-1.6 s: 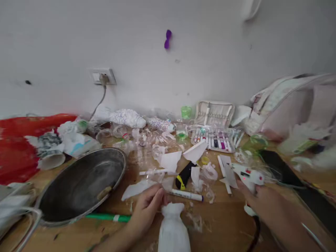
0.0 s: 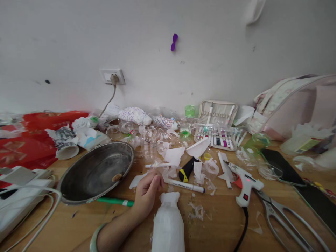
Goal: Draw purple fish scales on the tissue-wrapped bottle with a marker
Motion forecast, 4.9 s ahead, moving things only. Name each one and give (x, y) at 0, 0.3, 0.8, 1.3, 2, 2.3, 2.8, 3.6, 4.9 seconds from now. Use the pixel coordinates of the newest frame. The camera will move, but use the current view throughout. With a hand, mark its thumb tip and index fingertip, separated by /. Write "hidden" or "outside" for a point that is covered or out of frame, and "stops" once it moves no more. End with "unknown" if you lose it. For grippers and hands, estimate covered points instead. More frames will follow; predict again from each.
tissue-wrapped bottle: (169, 225) (169, 225) (168, 226) (182, 218) (181, 190) (173, 179) (174, 178) (182, 195) (171, 179)
left hand: (158, 175)/(161, 191) (156, 173)/(160, 189) (153, 170)/(156, 187) (148, 169)/(152, 179) (174, 188)/(183, 176) (171, 188)/(168, 170) (172, 189)/(167, 171) (177, 196)/(183, 182) (174, 188)/(167, 169)

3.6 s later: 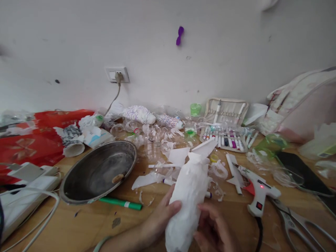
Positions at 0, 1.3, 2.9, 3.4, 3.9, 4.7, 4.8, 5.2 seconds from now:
tissue-wrapped bottle: (187, 202) (176, 182) (185, 196) (189, 200) (180, 192) (182, 195) (184, 196) (187, 197)
left hand: (181, 203)/(188, 186) (178, 193)/(171, 171) (171, 213)/(180, 178) (173, 203)/(188, 182) (170, 197)/(178, 180) (175, 196)/(179, 177) unknown
right hand: (198, 233)/(196, 208) (201, 205)/(206, 209) (244, 191)/(200, 195) (241, 239)/(212, 207) (175, 243)/(172, 208) (178, 239)/(172, 216) (187, 243)/(183, 212) (188, 245)/(188, 200)

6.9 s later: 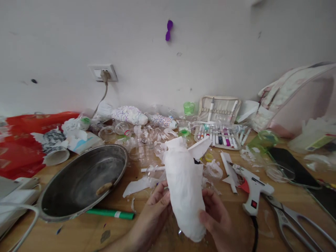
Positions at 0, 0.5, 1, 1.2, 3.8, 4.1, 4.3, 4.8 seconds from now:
tissue-wrapped bottle: (184, 190) (173, 198) (174, 202) (174, 202) (183, 231) (177, 221) (174, 217) (184, 214)
left hand: (172, 191)/(176, 177) (168, 202)/(181, 194) (174, 198)/(182, 193) (175, 196)/(180, 188) unknown
right hand: (199, 213)/(197, 198) (186, 243)/(189, 209) (180, 235)/(174, 206) (180, 237)/(175, 203) (206, 198)/(195, 185) (205, 201)/(201, 181) (203, 204)/(199, 186) (201, 216)/(197, 188)

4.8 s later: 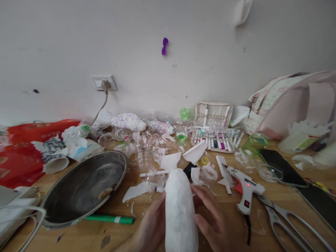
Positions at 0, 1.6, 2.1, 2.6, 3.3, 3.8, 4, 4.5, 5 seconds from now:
tissue-wrapped bottle: (180, 213) (167, 198) (163, 203) (155, 209) (156, 207) (157, 206) (158, 206) (165, 211) (166, 213)
purple marker with white barrel: (191, 197) (191, 197) (191, 197) (191, 197) (206, 185) (211, 190) (205, 190) (207, 179) (212, 185)
left hand: (170, 190)/(183, 186) (163, 183)/(183, 193) (161, 181)/(180, 192) (153, 180)/(175, 193) (154, 182)/(174, 195) (157, 182)/(173, 190) (157, 182)/(175, 193) (159, 195)/(175, 206) (165, 194)/(178, 209)

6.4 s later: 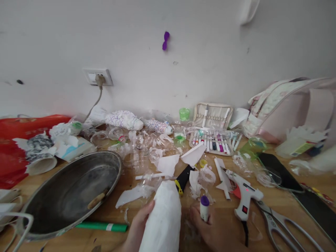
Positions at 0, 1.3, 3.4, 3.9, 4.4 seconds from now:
tissue-wrapped bottle: hidden (159, 219) hidden (160, 216) (167, 223)
purple marker with white barrel: (205, 209) (198, 211) (207, 182) (212, 179) (222, 185)
right hand: (186, 209)/(200, 226) (193, 215)/(190, 214) (210, 190)/(205, 200) (213, 180)/(204, 189) (226, 189)/(213, 193)

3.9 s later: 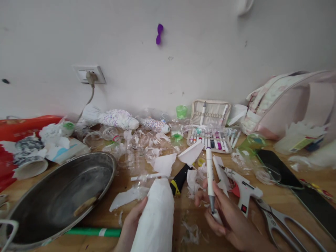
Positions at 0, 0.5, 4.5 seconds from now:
tissue-wrapped bottle: (155, 220) (162, 228) (179, 227)
purple marker with white barrel: (210, 178) (220, 185) hidden
left hand: (155, 195)/(169, 197) (148, 228)/(164, 202) (206, 184)/(205, 186)
right hand: (211, 180)/(202, 189) (225, 190)/(211, 194) unknown

